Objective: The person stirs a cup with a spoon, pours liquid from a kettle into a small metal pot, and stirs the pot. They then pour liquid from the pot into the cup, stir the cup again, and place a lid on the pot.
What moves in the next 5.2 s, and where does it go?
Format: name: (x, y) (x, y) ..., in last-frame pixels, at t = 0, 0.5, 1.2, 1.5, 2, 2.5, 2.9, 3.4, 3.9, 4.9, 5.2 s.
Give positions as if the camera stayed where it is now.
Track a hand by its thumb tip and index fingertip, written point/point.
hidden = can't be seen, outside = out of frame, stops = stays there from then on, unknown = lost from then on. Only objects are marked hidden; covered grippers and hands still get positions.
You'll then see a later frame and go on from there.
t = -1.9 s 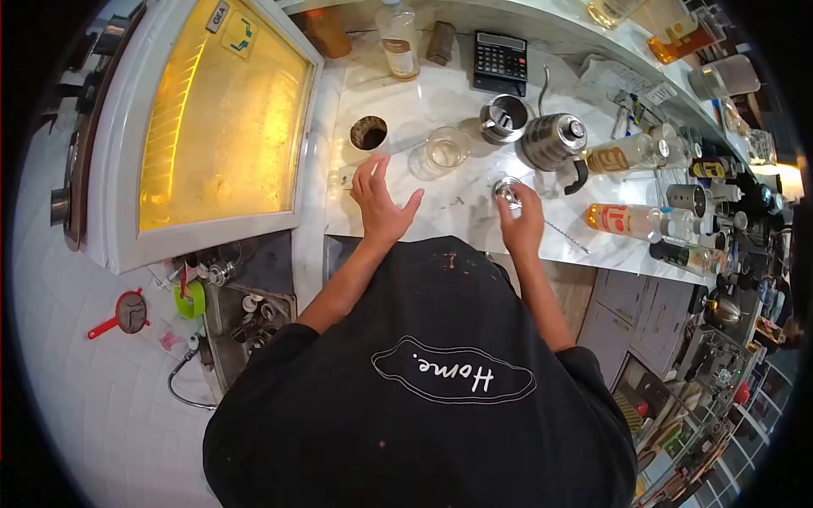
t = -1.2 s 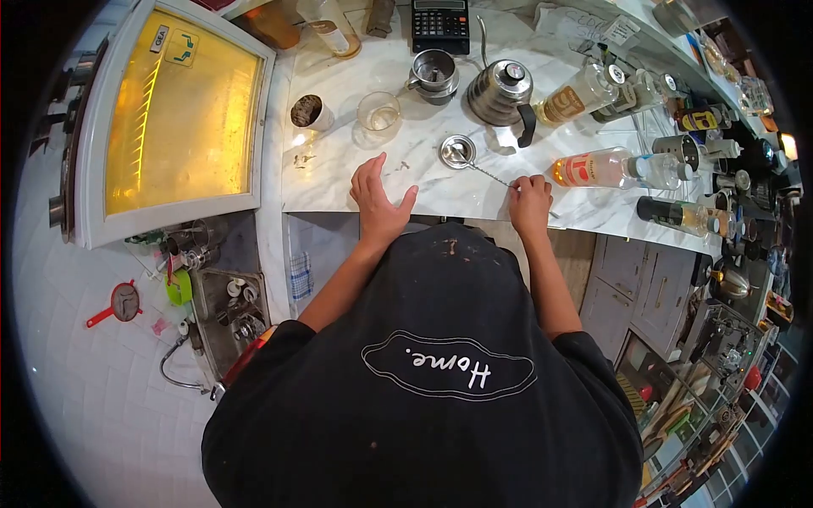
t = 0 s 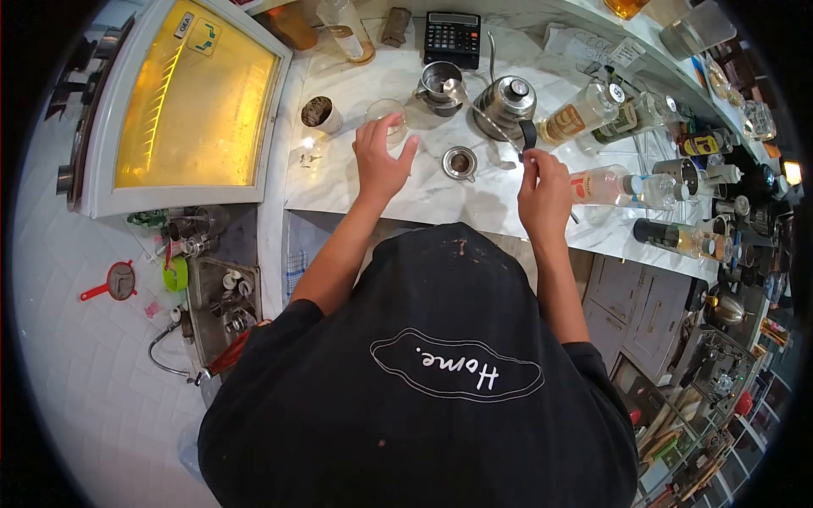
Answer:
long twisted bar spoon: (511, 141) (491, 111) (479, 101) (467, 123) (467, 152) (485, 190) (496, 199) (499, 199) (493, 193) (485, 181) (482, 178)
small metal coffee filter pot: (441, 83) (443, 83) (404, 81) (383, 107) stops
left hand: (416, 141)/(401, 115) (424, 93)/(419, 92) (381, 94)/(384, 101) (362, 122)/(366, 128) (362, 127)/(365, 134) (364, 149)/(345, 138) (384, 177)/(363, 159) (394, 185)/(375, 165) (376, 176)/(361, 159) (344, 179)/(334, 157) (344, 177)/(333, 157)
right hand: (529, 163)/(528, 155) (516, 133)/(515, 125) (509, 142)/(508, 133) (494, 155)/(493, 147) (495, 179)/(493, 174) (501, 202)/(505, 200) (509, 207)/(512, 204) (508, 207)/(511, 203) (497, 189)/(504, 181) (430, 105)/(446, 62) (427, 100)/(445, 61)

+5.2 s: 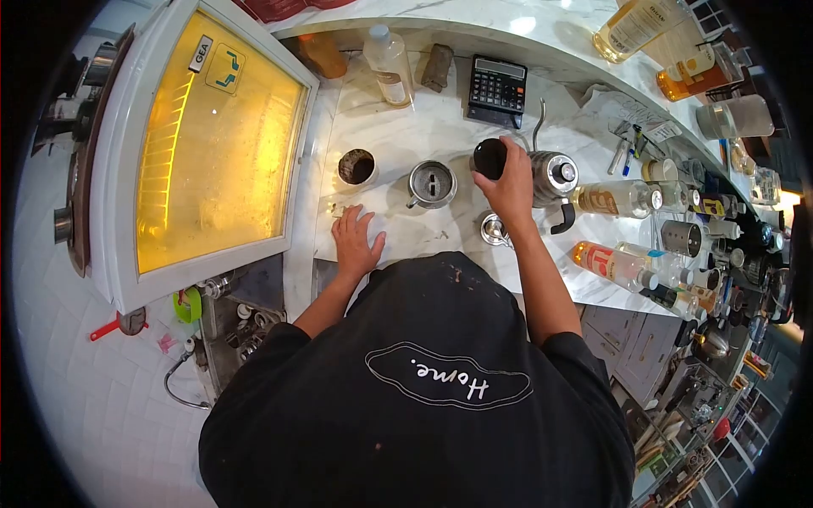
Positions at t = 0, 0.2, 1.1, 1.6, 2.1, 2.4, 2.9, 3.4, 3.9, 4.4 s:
long twisted bar spoon: (520, 254) (520, 254) (520, 254) (520, 254) (520, 254) (520, 254) (520, 254) (520, 254) (528, 264) (533, 271)
glass of dark coffee: (490, 159) (491, 150) outside outside outside outside outside outside hidden hidden
left hand: (382, 235)/(372, 215) (382, 235)/(371, 215) (380, 237)/(369, 217) (380, 236)/(369, 217) (380, 237)/(370, 218) (380, 236)/(370, 217) (379, 236)/(369, 218) (380, 236)/(371, 218) (389, 238)/(378, 219) (459, 280)/(455, 259)
right hand: (478, 173)/(503, 137) (476, 165)/(506, 124) (423, 2)/outside outside outside outside outside (515, 221)/(530, 194) (541, 284)/(549, 278) (557, 305)/(563, 295)

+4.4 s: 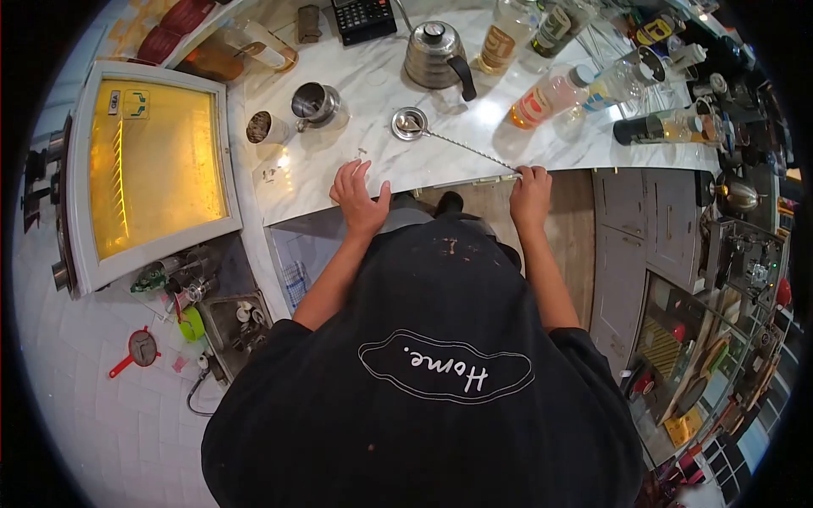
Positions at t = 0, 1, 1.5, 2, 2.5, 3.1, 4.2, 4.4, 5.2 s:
long twisted bar spoon: (467, 149) (467, 149) (466, 137) (418, 102) (300, 92) (240, 100) (242, 107) (246, 107) (324, 77)
left hand: (386, 185)/(367, 162) (407, 190)/(394, 166) (380, 186)/(362, 164) (324, 172)/(302, 158) (282, 152)/(253, 149) (279, 128)/(246, 117) (269, 136)/(233, 118) (270, 136)/(233, 119) (285, 136)/(253, 116)
right hand: (519, 180)/(521, 166) (520, 174)/(512, 180) (520, 154)/(519, 152) (512, 121)/(509, 113) (395, 62)/(391, 66) (296, 61)/(301, 64) (292, 65)/(300, 65) (300, 64)/(306, 65) (425, 35)/(418, 42)

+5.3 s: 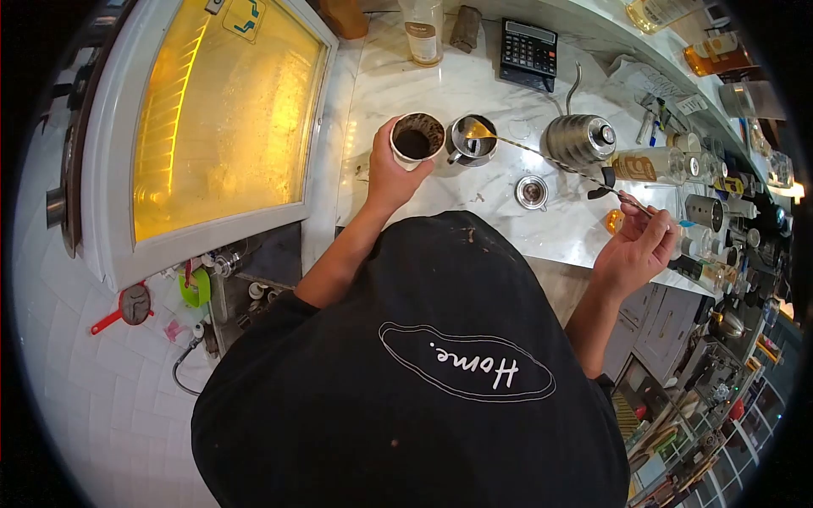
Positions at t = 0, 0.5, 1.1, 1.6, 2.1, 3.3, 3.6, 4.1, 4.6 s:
long twisted bar spoon: (561, 164) (554, 159) (556, 157) (527, 170) (526, 168) (516, 158) (534, 157) (572, 164) (563, 161)
paper cup of coffee grounds: (417, 138) (416, 140) (427, 135) (430, 139) (431, 140) (437, 143) (440, 144) (428, 146) (427, 144)
left hand: (430, 160)/(401, 118) (432, 160)/(400, 118) (439, 157)/(411, 108) (445, 157)/(415, 109) (446, 155)/(416, 108) (450, 165)/(426, 114) (448, 163)/(427, 114) (435, 165)/(414, 121) (435, 164)/(414, 120)
right hand: (662, 217)/(651, 210) (641, 206)/(629, 189) (670, 222)/(655, 210) (642, 216)/(628, 197) (630, 210)/(618, 195) (629, 189)/(616, 178) (649, 185)/(629, 177) (666, 211)/(652, 205) (666, 214)/(653, 195)

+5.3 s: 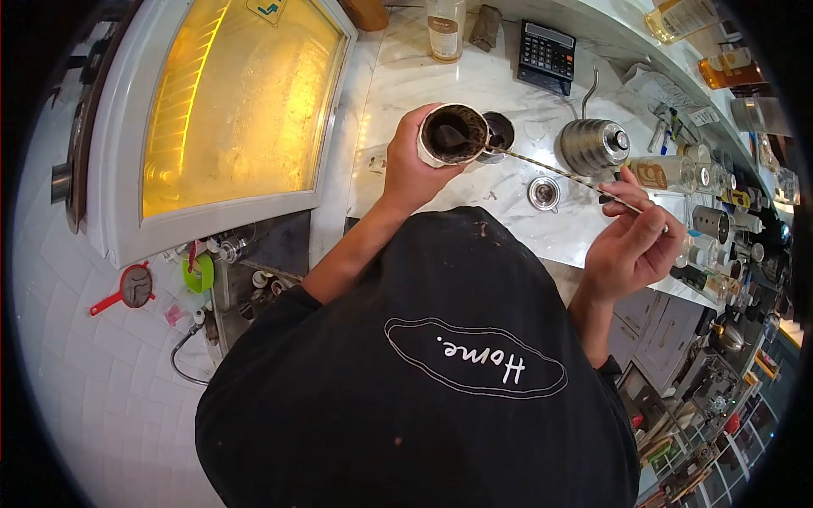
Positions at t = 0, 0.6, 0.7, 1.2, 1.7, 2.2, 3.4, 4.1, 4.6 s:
long twisted bar spoon: (553, 170) (540, 165) (539, 165) (537, 161) (554, 158) (590, 161) (565, 164) (540, 171) (537, 172)
paper cup of coffee grounds: (452, 136) (455, 135) (456, 135) (455, 137) (460, 138) (433, 131) (447, 132) (451, 134) (453, 135)
left hand: (467, 156)/(437, 107) (474, 154)/(439, 107) (473, 153)/(440, 107) (469, 154)/(439, 110) (470, 156)/(444, 109) (446, 150)/(415, 109) (460, 151)/(431, 105) stops
right hand: (660, 216)/(647, 203) (635, 209)/(622, 192) (631, 203)/(624, 192) (627, 192)/(620, 182) (661, 192)/(646, 184) (684, 226)/(672, 216) (683, 225)/(668, 208) (626, 208)/(622, 199) (616, 213)/(616, 199)

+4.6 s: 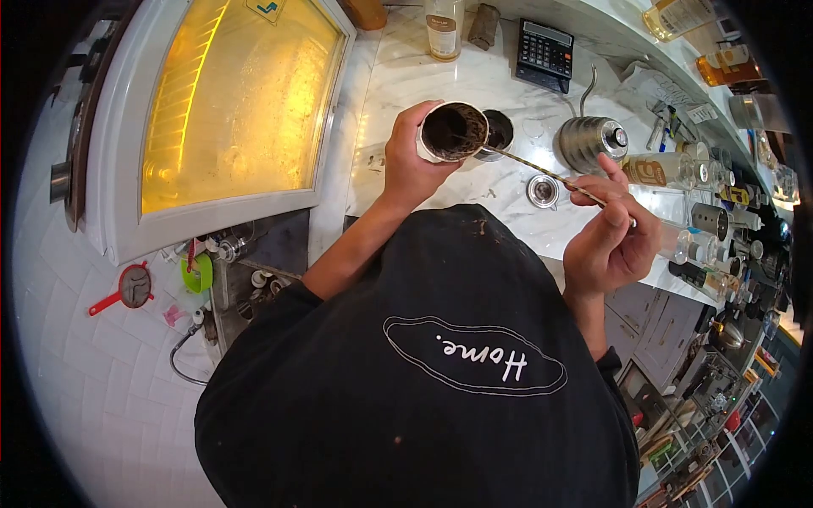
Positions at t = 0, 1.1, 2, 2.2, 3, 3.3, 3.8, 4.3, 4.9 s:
long twisted bar spoon: (536, 166) (589, 165) (565, 159) (566, 155) (548, 212) (567, 229) (616, 240) (624, 176) (578, 156)
paper cup of coffee grounds: (452, 132) (442, 129) (441, 135) (440, 135) (453, 154) (467, 167) (512, 177) (489, 151) (431, 170)
left hand: (465, 151)/(435, 104) (449, 150)/(428, 105) (450, 156)/(428, 111) (450, 156)/(427, 111) (466, 177)/(434, 129) (482, 188)/(446, 142) (525, 198)/(496, 152) (505, 169)/(469, 127) (453, 183)/(408, 157)
right hand: (616, 207)/(616, 192) (683, 221)/(672, 212) (651, 219)/(642, 201) (648, 218)/(637, 201) (660, 288)/(651, 257) (670, 284)/(659, 261) (695, 285)/(687, 266) (731, 228)/(717, 215) (636, 186)/(627, 180)

